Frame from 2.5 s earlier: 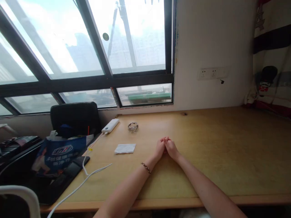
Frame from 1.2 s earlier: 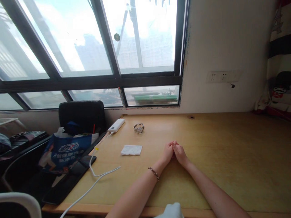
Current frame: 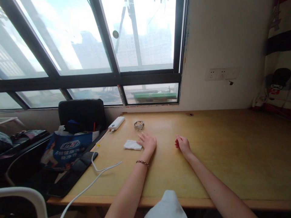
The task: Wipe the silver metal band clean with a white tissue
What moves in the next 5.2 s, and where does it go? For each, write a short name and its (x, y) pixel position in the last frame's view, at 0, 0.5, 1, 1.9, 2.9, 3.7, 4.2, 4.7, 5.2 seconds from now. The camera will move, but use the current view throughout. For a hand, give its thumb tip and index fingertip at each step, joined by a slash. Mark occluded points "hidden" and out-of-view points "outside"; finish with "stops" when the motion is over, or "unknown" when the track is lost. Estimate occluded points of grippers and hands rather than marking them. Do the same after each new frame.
white tissue: (132, 145) (173, 137) (173, 139) (171, 135) (175, 137) (175, 137) (177, 140) (179, 141) (172, 141)
silver metal band: (139, 125) (139, 125) (139, 125) (139, 125) (139, 125) (146, 125) (172, 131) (173, 136) (169, 132)
left hand: (154, 137)/(148, 133) (170, 142)/(170, 136) (167, 143)/(169, 136) (165, 137)/(164, 134) (155, 133)/(157, 128) (150, 129)/(149, 127) (175, 141)/(175, 135) (171, 135)/(171, 136) (170, 136)/(166, 135)
right hand: (177, 135)/(176, 142) (180, 136)/(181, 135) (178, 139)/(178, 135) (183, 139)/(182, 141) (179, 137)/(179, 137) (180, 134)/(179, 136) (179, 133)/(176, 133) (180, 133)/(176, 133) (176, 136)/(176, 136)

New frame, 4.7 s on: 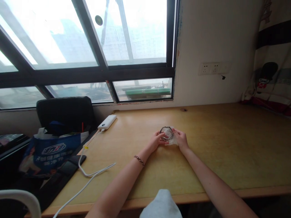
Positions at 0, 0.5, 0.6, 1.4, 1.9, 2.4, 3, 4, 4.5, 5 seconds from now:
white tissue: (172, 138) (166, 139) (166, 139) (168, 134) (169, 137) (168, 139) (171, 137) (166, 140) (164, 144) (170, 138)
left hand: (164, 133)/(165, 133) (164, 133)/(160, 132) (166, 135)/(160, 133) (168, 138)/(164, 131) (167, 136)/(166, 131) (166, 136)/(166, 133) (166, 135)/(169, 133) (157, 129)/(165, 135) (159, 130)/(167, 138) (168, 137)/(169, 134)
right hand: (174, 130)/(170, 130) (170, 133)/(170, 133) (168, 134)/(168, 134) (168, 135)/(166, 134) (171, 133)/(171, 133) (172, 133)/(172, 135) (172, 132)/(171, 136) (169, 133)/(169, 138) (166, 136)/(167, 140) (174, 130)/(171, 141)

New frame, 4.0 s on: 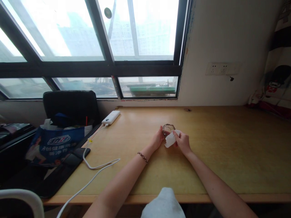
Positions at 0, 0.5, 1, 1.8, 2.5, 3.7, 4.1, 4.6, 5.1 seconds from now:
left hand: (161, 127)/(170, 133) (164, 129)/(171, 137) (173, 136)/(174, 133) (173, 137)/(170, 132) (174, 140)/(173, 132) (173, 136)/(176, 135) (168, 131)/(174, 133) (162, 127)/(169, 135) (172, 135)/(175, 134)
right hand: (175, 132)/(173, 137) (171, 134)/(171, 139) (179, 130)/(175, 140) (180, 129)/(173, 134) (174, 134)/(173, 135) (176, 132)/(174, 138) (173, 134)/(172, 139) (172, 135)/(172, 139) (176, 131)/(173, 139)

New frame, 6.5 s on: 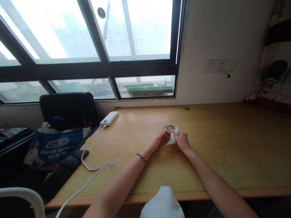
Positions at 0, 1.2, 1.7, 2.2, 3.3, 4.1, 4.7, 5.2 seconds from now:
white tissue: (173, 137) (172, 140) (173, 141) (174, 136) (176, 134) (177, 131) (175, 134) (175, 128)
silver metal band: (168, 132) (168, 137) (169, 141) (172, 134) (171, 134) (172, 132) (171, 130) (173, 134)
left hand: (166, 130)/(171, 134) (165, 130)/(170, 135) (167, 132)/(169, 139) (170, 134)/(172, 131) (173, 137)/(171, 132) stops
right hand: (173, 131)/(174, 136) (171, 133)/(173, 137) (170, 135)/(172, 138) (175, 132)/(174, 136) (178, 132)/(176, 128) (178, 131)/(177, 130) (175, 131)/(173, 135) (177, 131)/(177, 131)

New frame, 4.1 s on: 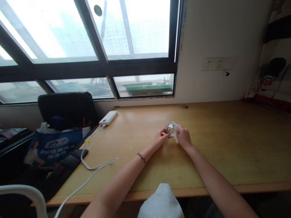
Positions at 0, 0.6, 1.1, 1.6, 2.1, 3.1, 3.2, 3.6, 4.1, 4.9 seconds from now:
white tissue: (176, 130) (174, 133) (174, 127) (173, 126) (172, 132) (176, 132) (176, 131) (170, 132) (167, 136) (158, 124)
silver metal band: (171, 130) (170, 129) (171, 132) (170, 130) (169, 129) (171, 130) (170, 129) (164, 127) (167, 128) (176, 128)
left hand: (171, 135)/(170, 131) (171, 135)/(169, 132) (171, 134)/(169, 132) (172, 135)/(170, 131) (171, 137)/(168, 129) (174, 139)/(171, 129) (174, 138)/(170, 128) (169, 133)/(164, 126) (168, 136)/(167, 129) (158, 129)/(157, 125)
right hand: (177, 129)/(176, 128) (173, 129)/(172, 134) (176, 129)/(175, 129) (177, 130)/(176, 128) (171, 130)/(170, 131) (175, 129)/(175, 130) (174, 129)/(175, 129) (170, 130)/(171, 131) (170, 130)/(170, 125) (179, 126)/(179, 127)

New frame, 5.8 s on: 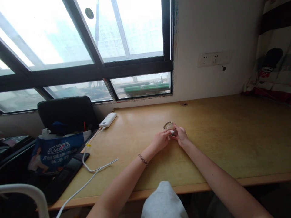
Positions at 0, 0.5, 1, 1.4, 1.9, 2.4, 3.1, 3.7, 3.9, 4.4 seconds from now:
white tissue: (171, 133) (165, 129) (165, 131) (163, 129) (165, 132) (160, 126) (163, 129) (163, 128) (160, 127) (163, 127)
silver metal band: (170, 129) (170, 129) (169, 128) (170, 128) (168, 129) (171, 127) (165, 127) (173, 124) (173, 124) (170, 127)
left hand: (167, 138)/(174, 134) (166, 136)/(171, 130) (166, 139)/(175, 133) (166, 136)/(169, 132) (164, 140)/(174, 133) (162, 135)/(167, 125) (158, 128)/(166, 127) (162, 130)/(161, 127) (158, 129)/(158, 125) (166, 131)/(167, 129)
right hand: (174, 124)/(173, 127) (174, 124)/(171, 126) (175, 126)/(171, 126) (176, 126)/(172, 125) (175, 125)/(170, 125) (177, 124)/(172, 123) (168, 128)/(167, 122) (169, 129)/(176, 119) (168, 130)/(176, 121) (165, 134)/(170, 122)

